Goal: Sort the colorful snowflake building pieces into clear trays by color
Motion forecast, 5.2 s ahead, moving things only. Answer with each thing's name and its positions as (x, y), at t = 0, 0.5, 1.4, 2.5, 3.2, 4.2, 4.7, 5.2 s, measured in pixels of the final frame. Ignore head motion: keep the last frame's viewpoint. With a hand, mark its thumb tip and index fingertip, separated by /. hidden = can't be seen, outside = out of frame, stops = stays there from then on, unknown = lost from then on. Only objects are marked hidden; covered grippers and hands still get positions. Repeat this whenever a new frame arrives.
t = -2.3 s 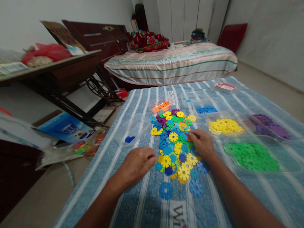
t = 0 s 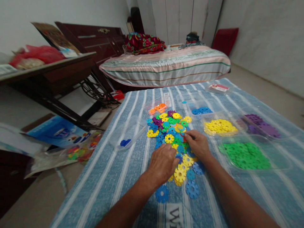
dark blue snowflake piece: (179, 158) (179, 161) (129, 138) hidden hidden hidden hidden hidden
teal snowflake piece: hidden hidden hidden (169, 157) (169, 157) (167, 160) (166, 158) (183, 123)
left hand: (177, 159)/(175, 159) (177, 163)/(177, 163) (127, 136)/(127, 135) (182, 140)/(177, 142) (167, 158)/(167, 161) (166, 163)/(166, 161) (168, 156)/(166, 156) (182, 92)/(179, 91)

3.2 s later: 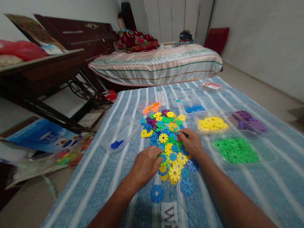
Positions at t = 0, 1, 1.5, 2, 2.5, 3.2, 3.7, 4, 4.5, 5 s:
teal snowflake piece: (163, 158) (162, 160) (161, 158) (177, 122) (189, 96) stops
teal snowflake piece: (173, 157) (173, 157) (173, 157) (173, 157) (173, 157) (173, 157) (172, 158) (172, 160) (166, 127) (184, 98)
left hand: (161, 158)/(161, 161) (161, 163)/(161, 161) (163, 156)/(160, 156) (175, 91)/(172, 90) (166, 159)/(166, 159) (173, 160)/(172, 158) (171, 161)/(172, 159) (169, 160)/(172, 157) (169, 132)/(168, 131) (178, 103)/(177, 103)

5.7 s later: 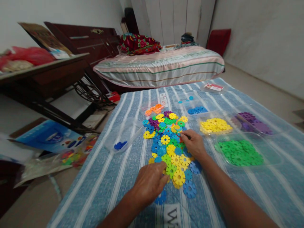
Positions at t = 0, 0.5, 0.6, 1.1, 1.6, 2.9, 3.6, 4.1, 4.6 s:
teal snowflake piece: hidden (166, 172) (166, 172) (166, 170) (166, 167) (154, 157) (156, 150) (176, 117) hidden
left hand: (166, 177)/(164, 179) (162, 177)/(164, 174) (164, 176)/(165, 172) (167, 174)/(166, 171) (167, 168)/(164, 169) (155, 156)/(155, 153) (158, 150)/(156, 149) (177, 118)/(177, 116) (160, 142)/(160, 144)

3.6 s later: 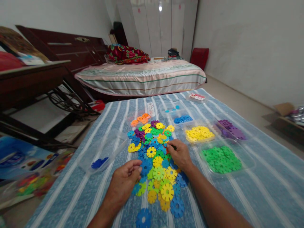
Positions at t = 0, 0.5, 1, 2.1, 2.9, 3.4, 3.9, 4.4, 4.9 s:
teal snowflake piece: (141, 167) (162, 129) hidden hidden hidden hidden hidden hidden hidden
blue snowflake piece: (177, 208) (177, 208) (177, 208) (181, 211) (171, 162) hidden hidden hidden hidden
blue snowflake piece: (182, 180) (182, 180) (182, 180) (182, 180) (182, 180) (182, 180) (185, 181) (173, 180) (174, 127)
left hand: (143, 167)/(142, 165) (164, 131)/(164, 128) (146, 157)/(146, 160) (182, 218)/(181, 211) (172, 157)/(169, 157) (175, 150)/(175, 155) (184, 186)/(183, 178) (172, 179)/(169, 178) (178, 124)/(176, 122)

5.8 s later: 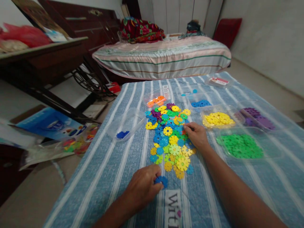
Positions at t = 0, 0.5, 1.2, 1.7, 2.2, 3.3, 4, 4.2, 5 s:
blue snowflake piece: (161, 182) (170, 141) hidden hidden hidden hidden hidden hidden hidden
left hand: (159, 185)/(158, 184) (174, 138)/(171, 138) (159, 139)/(158, 141) (152, 156)/(153, 152) (152, 163)/(150, 163) (157, 155)/(156, 156) (182, 86)/(179, 87) (185, 94)/(183, 95) (181, 167)/(180, 162)

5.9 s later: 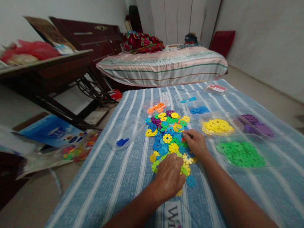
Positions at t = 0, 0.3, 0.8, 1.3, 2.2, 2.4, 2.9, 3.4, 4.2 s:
lime green snowflake piece: (179, 156) (183, 174) (138, 134) (138, 130) (138, 130) (138, 130) (138, 130) hidden hidden
lime green snowflake piece: hidden hidden (178, 159) (178, 159) (178, 159) (178, 160) (178, 161) (138, 125) (134, 126)
left hand: (182, 175)/(183, 169) (179, 174)/(181, 174) (137, 131)/(136, 133) (135, 127)/(135, 128) (178, 162)/(176, 157) (173, 160)/(172, 160) (177, 164)/(175, 161) (134, 124)/(136, 125) (145, 133)/(146, 137)

